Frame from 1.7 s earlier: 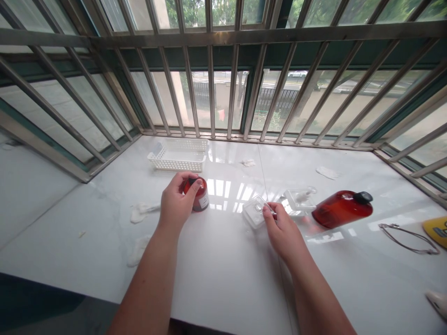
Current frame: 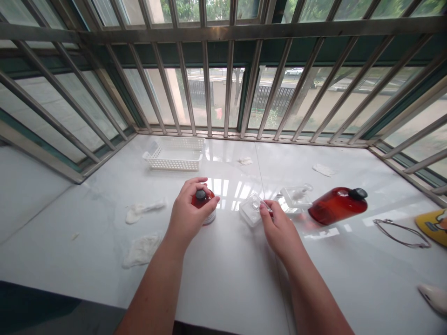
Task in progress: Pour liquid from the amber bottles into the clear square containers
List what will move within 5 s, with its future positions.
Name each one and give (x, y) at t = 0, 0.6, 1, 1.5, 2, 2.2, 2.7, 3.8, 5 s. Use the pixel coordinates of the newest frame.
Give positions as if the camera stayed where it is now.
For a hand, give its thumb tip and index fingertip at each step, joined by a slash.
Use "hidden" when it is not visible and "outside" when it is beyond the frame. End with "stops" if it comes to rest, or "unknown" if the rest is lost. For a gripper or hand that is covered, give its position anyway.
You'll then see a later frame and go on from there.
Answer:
white pump dispenser head: (140, 209) (140, 209) (140, 209) (140, 209) (140, 209) (140, 209) hidden (260, 221) (255, 204)
left hand: (217, 197)/(208, 197) (218, 197)/(204, 191) (218, 198)/(204, 193) (219, 198)/(208, 193) (219, 198)/(206, 188) (221, 200)/(210, 192) (159, 205)/(164, 196) (257, 230)/(258, 209) (249, 236)/(260, 219)
right hand: (262, 204)/(260, 206) (262, 205)/(259, 206) (262, 205)/(259, 206) (262, 205)/(260, 206) (262, 204)/(260, 206) (262, 205)/(260, 206) (262, 205)/(260, 205) (258, 225)/(260, 215) (262, 213)/(256, 198)

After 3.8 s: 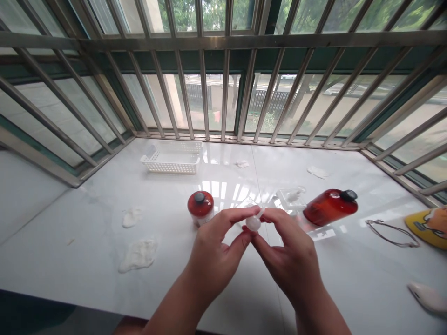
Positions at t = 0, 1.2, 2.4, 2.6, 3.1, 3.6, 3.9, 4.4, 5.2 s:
amber bottle: (201, 208) (201, 208) (201, 208) (201, 208) (201, 208) (201, 208) (201, 208) (206, 205) (239, 221)
black bottle cap: (199, 197) (199, 197) (199, 197) (199, 197) (199, 197) (199, 197) (199, 197) (202, 198) (241, 215)
clear square container: (244, 214) (248, 214) (249, 215) (248, 215) (249, 215) (249, 215) (252, 213) (246, 195) (246, 195)
white pump dispenser head: (253, 222) (251, 207) (252, 208) (251, 208) (252, 208) (252, 207) (252, 206) (248, 189) (248, 189)
left hand: (251, 231)/(252, 211) (245, 238)/(256, 221) (245, 236)/(255, 221) (244, 236)/(255, 221) (244, 236)/(255, 222) (246, 239)/(255, 219) (239, 226)/(247, 219) (213, 210)/(204, 183) (243, 239)/(233, 200)
right hand: (253, 227)/(255, 217) (258, 215)/(252, 201) (261, 217)/(256, 207) (262, 217)/(257, 205) (261, 217)/(259, 210) (256, 213)/(257, 204) (249, 212)/(254, 205) (255, 210)/(258, 203) (231, 236)/(237, 205)

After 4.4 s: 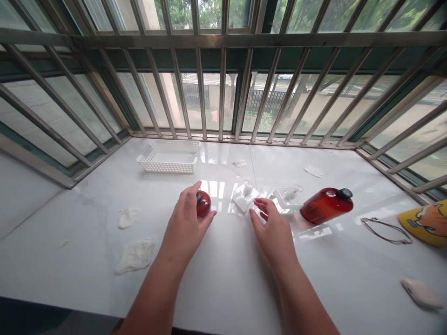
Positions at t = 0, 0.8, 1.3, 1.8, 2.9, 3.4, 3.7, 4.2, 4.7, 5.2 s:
amber bottle: (203, 205) (236, 221) (268, 209) (272, 210) (274, 209) (276, 209) (275, 209) (268, 210) (265, 211) (244, 220)
black bottle cap: (199, 198) (239, 214) (283, 203) (295, 204) (295, 200) (300, 202) (300, 202) (287, 199) (282, 202) (251, 214)
large crumpled white wipe: (135, 257) (135, 257) (188, 238) (231, 223) (207, 215) (239, 217) (225, 209) (155, 231) (248, 241) (245, 260)
left hand: (210, 210)/(201, 183) (240, 239)/(230, 200) (161, 226)/(149, 243) (247, 265)/(248, 239) (227, 237)/(220, 217) (260, 251)/(259, 228) (241, 230)/(245, 217) (164, 234)/(164, 247) (264, 281)/(260, 266) (241, 235)/(238, 206)
right hand: (252, 210)/(255, 203) (228, 236)/(234, 205) (250, 214)/(276, 195) (256, 212)/(286, 197) (259, 209)/(285, 198) (261, 207)/(291, 200) (261, 208)/(290, 200) (254, 211)/(281, 196) (249, 212)/(275, 197) (231, 233)/(248, 201)

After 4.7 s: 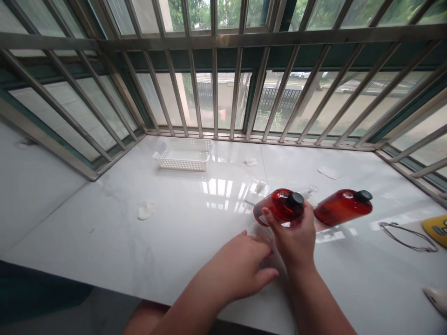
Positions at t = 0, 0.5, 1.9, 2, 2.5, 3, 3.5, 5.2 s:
amber bottle: (278, 208) (257, 216) (186, 189) (189, 189) (195, 191) stops
black bottle cap: (295, 200) (264, 210) (182, 178) (185, 179) (191, 180) stops
large crumpled white wipe: (260, 236) (257, 254) (252, 244) (252, 245) (260, 238) (218, 247) (220, 229) (160, 224)
left hand: (276, 275)/(272, 261) (253, 231)/(251, 203) (197, 190)/(176, 179) (199, 192)/(178, 179) (204, 194)/(184, 177) (206, 196)/(188, 177) (208, 232)/(203, 213) (169, 230)/(159, 238)
right hand: (262, 209)/(288, 195) (244, 228)/(260, 198) (259, 230)/(259, 234) (261, 231)/(261, 235) (272, 234)/(278, 243) (221, 239)/(224, 246) (226, 237)/(227, 241) (236, 234)/(234, 236)

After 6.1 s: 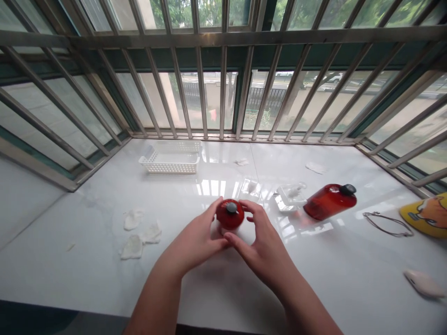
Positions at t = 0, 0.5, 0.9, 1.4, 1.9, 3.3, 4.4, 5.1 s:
amber bottle: (230, 216) (283, 226) (290, 229) (354, 238) (388, 242) stops
black bottle cap: (231, 208) hidden hidden hidden (409, 237) stops
amber bottle: (330, 201) (330, 201) (330, 201) (330, 201) (343, 202) (326, 200) (252, 212) (252, 212)
clear square container: (249, 192) (249, 192) (249, 192) (270, 213) (306, 236) stops
clear square container: (290, 196) (290, 196) (290, 196) (290, 196) (291, 196) (208, 204) stops
white pump dispenser head: (251, 186) (251, 186) (251, 186) (275, 205) (315, 230) stops
left hand: (233, 238)/(227, 199) (232, 225)/(232, 209) (239, 221)/(240, 202) (288, 244)/(293, 224) (308, 207)/(288, 182) (216, 208)/(206, 199) (221, 212)/(208, 193) (219, 209)/(213, 200)
right hand: (231, 232)/(238, 204) (277, 220)/(283, 208) (287, 218)/(285, 210) (351, 213)/(362, 209) (347, 198)/(351, 185) (320, 193)/(337, 185) (310, 225)/(320, 218) (284, 206)/(300, 187)

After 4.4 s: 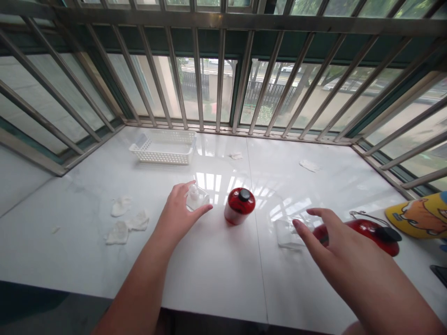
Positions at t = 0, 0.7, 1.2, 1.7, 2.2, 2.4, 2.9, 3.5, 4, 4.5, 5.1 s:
amber bottle: (367, 238) (367, 238) (338, 230) (316, 194) (313, 196) stops
black bottle cap: (388, 235) (388, 235) (359, 210) (330, 185) stops
amber bottle: (240, 206) (240, 206) (240, 206) (240, 206) (240, 206) (240, 206) (240, 206) (231, 218) (237, 217) (232, 219) (232, 219)
clear square container: (291, 231) (291, 231) (291, 231) (291, 231) (250, 182) (257, 187) (279, 192) (273, 193) stops
white pump dispenser head: (299, 223) (299, 223) (299, 223) (299, 223) (253, 177) (259, 181) (266, 183) (279, 187) stops
left hand: (208, 204)/(197, 185) (207, 201)/(202, 191) (206, 201)/(202, 192) (206, 201)/(202, 192) (206, 200)/(202, 194) (207, 200)/(202, 194) (199, 197)/(202, 185) (213, 208)/(202, 191) (211, 205)/(204, 195) stops
right hand: (294, 219)/(305, 214) (271, 200)/(289, 182) (320, 207)/(339, 199) (289, 199)/(285, 187) (257, 206)/(250, 185) (260, 203)/(253, 186) (265, 195)/(265, 184) (224, 213)/(239, 212) (242, 204)/(239, 197) (221, 223)/(235, 211) (223, 222)/(235, 209)

